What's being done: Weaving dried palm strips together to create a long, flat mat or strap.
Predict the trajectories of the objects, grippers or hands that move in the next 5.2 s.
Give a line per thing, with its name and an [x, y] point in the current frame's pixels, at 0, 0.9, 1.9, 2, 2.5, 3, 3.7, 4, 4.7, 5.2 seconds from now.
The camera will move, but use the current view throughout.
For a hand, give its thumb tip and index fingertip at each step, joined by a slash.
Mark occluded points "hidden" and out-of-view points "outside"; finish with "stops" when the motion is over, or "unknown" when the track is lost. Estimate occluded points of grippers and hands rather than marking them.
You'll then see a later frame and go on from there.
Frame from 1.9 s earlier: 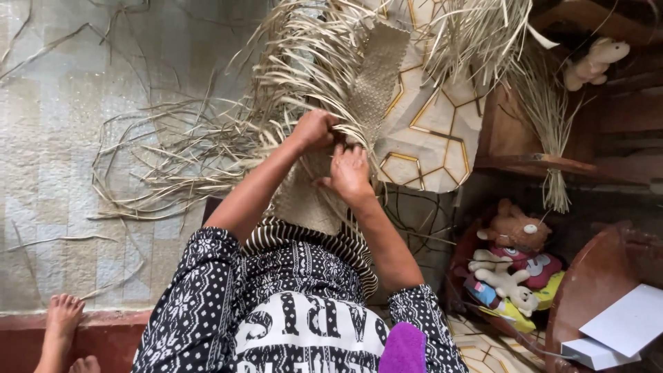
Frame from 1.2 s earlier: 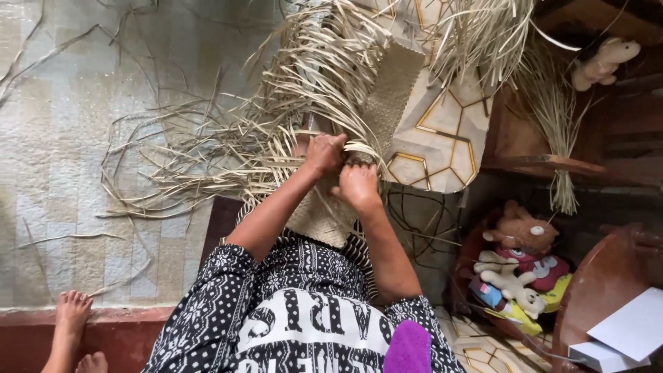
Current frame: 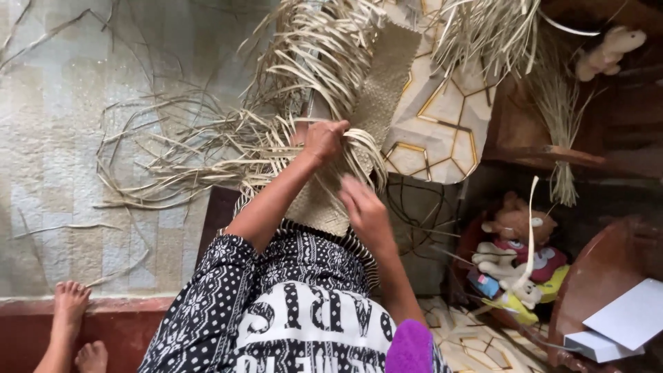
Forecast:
woven palm mat with loose strip ends: [357, 122] [349, 122] [353, 122] [354, 120] [356, 122] [357, 119] [350, 125] [352, 152] [349, 133] [352, 130]
left hand: [349, 137]/[345, 132] [187, 24]/[192, 24] unknown
right hand: [342, 197]/[346, 183] [317, 176]/[341, 149] [321, 174]/[340, 149] [321, 174]/[341, 149] [369, 187]/[375, 163] [418, 287]/[438, 288] [366, 143]/[384, 126] [367, 177]/[389, 159] [345, 158]/[338, 148] [344, 153]/[347, 150]

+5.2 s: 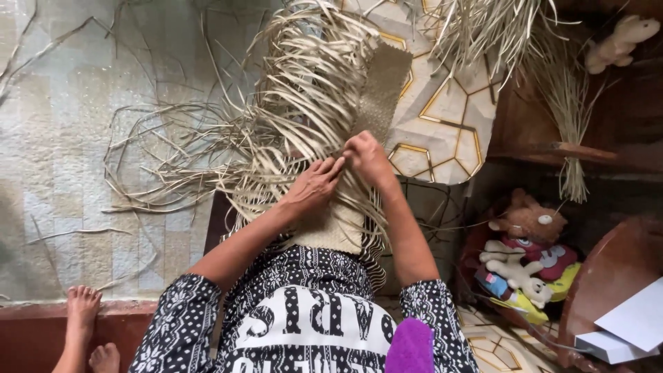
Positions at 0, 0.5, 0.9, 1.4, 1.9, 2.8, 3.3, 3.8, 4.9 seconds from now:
left hand: [330, 184]/[341, 170] [337, 176]/[349, 158] [337, 178]/[354, 157] [334, 193]/[342, 196] [317, 157]/[309, 158] [298, 178]/[294, 176] [307, 175]/[304, 170] [315, 168]/[303, 163] [311, 169]/[316, 164]
right hand: [346, 155]/[348, 153] [350, 157]/[351, 151] [331, 141]/[337, 157] [353, 133]/[348, 125] [341, 142]/[348, 135] [348, 134]/[356, 132] [352, 131]/[358, 130] [351, 133]/[356, 132] [312, 156]/[317, 154]

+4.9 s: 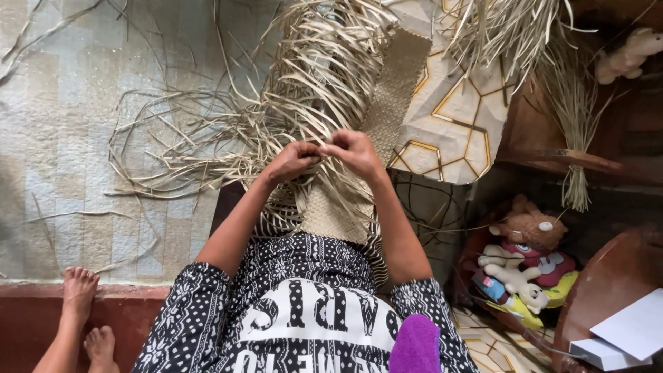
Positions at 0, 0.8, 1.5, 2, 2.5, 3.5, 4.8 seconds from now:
left hand: [318, 167]/[324, 162] [329, 162]/[330, 160] [330, 162]/[334, 161] [327, 163]/[331, 164] [335, 157]/[333, 161] [331, 156]/[331, 159] [342, 160]/[338, 163]
right hand: [321, 154]/[326, 152] [336, 172]/[339, 179] [325, 149]/[328, 151] [326, 151]/[328, 148] [337, 153]/[344, 158] [329, 158]/[333, 148] [340, 145]/[342, 137]

